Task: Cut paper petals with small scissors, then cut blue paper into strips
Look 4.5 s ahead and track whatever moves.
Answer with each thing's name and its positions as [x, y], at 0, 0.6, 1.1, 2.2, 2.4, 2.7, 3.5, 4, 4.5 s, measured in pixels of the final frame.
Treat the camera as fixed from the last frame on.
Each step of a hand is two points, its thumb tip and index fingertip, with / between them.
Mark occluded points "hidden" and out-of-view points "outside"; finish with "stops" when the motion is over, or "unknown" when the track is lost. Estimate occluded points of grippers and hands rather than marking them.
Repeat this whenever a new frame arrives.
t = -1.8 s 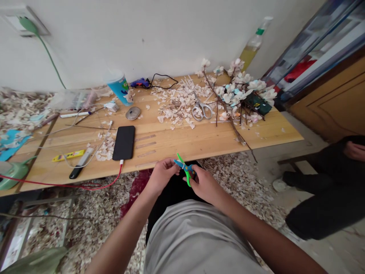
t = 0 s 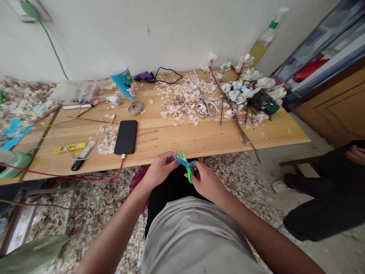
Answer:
green and blue scissors: [188, 165] [188, 165] [187, 166] [201, 171] [197, 173] [203, 164] [185, 173] [186, 172] [189, 171]
pale paper petal: [178, 158] [180, 158] [179, 158] [189, 163] [184, 160] [174, 158] [176, 165] [178, 164] [180, 163]
left hand: [182, 161]/[182, 161] [183, 160]/[183, 162] [179, 162]/[180, 164] [192, 161]/[189, 157] [185, 160]/[181, 156] [176, 158]/[171, 155] [181, 166]/[175, 159] [181, 165]/[176, 159] [181, 163]/[177, 158]
right hand: [189, 174]/[192, 173] [190, 174]/[192, 173] [191, 175]/[191, 174] [199, 179]/[201, 177] [196, 181]/[196, 175] [202, 168]/[203, 168] [184, 186]/[188, 184] [185, 184]/[189, 182] [192, 179]/[190, 179]

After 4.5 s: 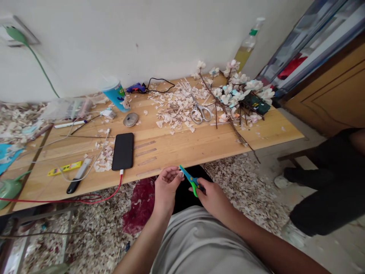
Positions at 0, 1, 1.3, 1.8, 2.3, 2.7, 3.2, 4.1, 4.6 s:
green and blue scissors: [191, 180] [204, 171] [207, 185] [189, 193] [191, 174] [190, 176] [192, 158] [189, 181] [187, 179]
pale paper petal: [181, 174] [177, 172] [103, 142] hidden hidden hidden hidden hidden hidden
pale paper petal: hidden hidden hidden hidden [158, 121] [162, 139] [180, 169] [171, 164] [176, 170]
left hand: [183, 174]/[178, 169] [179, 172]/[176, 170] [104, 146]/[106, 143] [157, 123]/[154, 125] [162, 126]/[160, 124] [161, 139]/[162, 134] [180, 168]/[180, 164] [177, 165]/[177, 164] [183, 172]/[182, 170]
right hand: [195, 189]/[194, 189] [199, 181]/[199, 181] [201, 192]/[199, 180] [189, 199]/[185, 188] [187, 185]/[187, 177] [184, 184]/[186, 178] [183, 166]/[185, 154] [185, 193]/[188, 185] [185, 190]/[190, 188]

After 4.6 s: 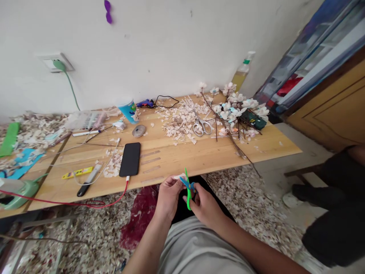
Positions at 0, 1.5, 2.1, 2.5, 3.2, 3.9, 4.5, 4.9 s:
green and blue scissors: [189, 187] [190, 184] [193, 184] [193, 186] [200, 177] [199, 177] [195, 179] [198, 181]
pale paper petal: [179, 177] [180, 179] [184, 179] [184, 178] [191, 182] [191, 182] [188, 181] [181, 179]
left hand: [185, 179]/[183, 178] [185, 181]/[185, 183] [188, 181]/[188, 182] [187, 181]/[187, 182] [189, 183]/[188, 183] [187, 187]/[188, 179] [192, 185]/[190, 182] [186, 180]/[183, 180]
right hand: [186, 198]/[191, 196] [195, 195]/[193, 193] [197, 194]/[196, 192] [196, 194]/[197, 191] [192, 182]/[198, 175] [190, 183]/[196, 176] [195, 184]/[196, 174] [192, 190]/[194, 183]

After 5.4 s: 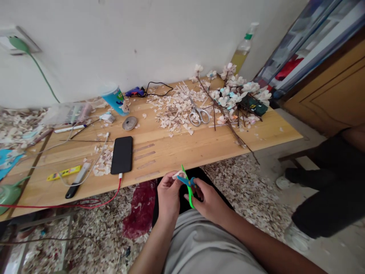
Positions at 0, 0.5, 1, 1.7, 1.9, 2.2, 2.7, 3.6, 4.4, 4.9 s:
left hand: [182, 176]/[179, 174] [180, 176]/[178, 173] [184, 179]/[182, 179] [184, 178]/[185, 181] [184, 177]/[185, 181] [186, 180]/[186, 182] [184, 179]/[184, 185] stops
right hand: [188, 197]/[191, 192] [188, 195]/[191, 192] [190, 195]/[191, 192] [192, 194]/[193, 190] [194, 193]/[193, 189] [194, 194]/[194, 189] [194, 194]/[195, 192] [196, 191]/[195, 190] [189, 196]/[192, 193] [189, 195]/[191, 193]

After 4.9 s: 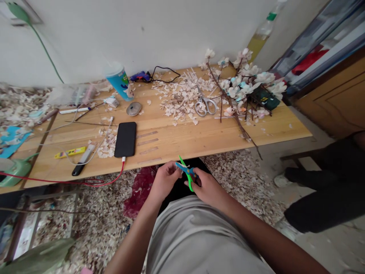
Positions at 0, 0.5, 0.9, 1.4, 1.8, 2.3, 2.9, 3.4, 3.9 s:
pale paper petal: [181, 167] [183, 169] [184, 167] [186, 168] [187, 168] [188, 168] [187, 166] [187, 165] [189, 169]
right hand: [188, 182]/[191, 180] [192, 182]/[194, 179] [193, 179]/[194, 177] [196, 180]/[195, 177] [196, 181]/[195, 178] [197, 181]/[195, 178] [191, 180]/[192, 175] [194, 180]/[194, 177] [197, 183]/[196, 178]

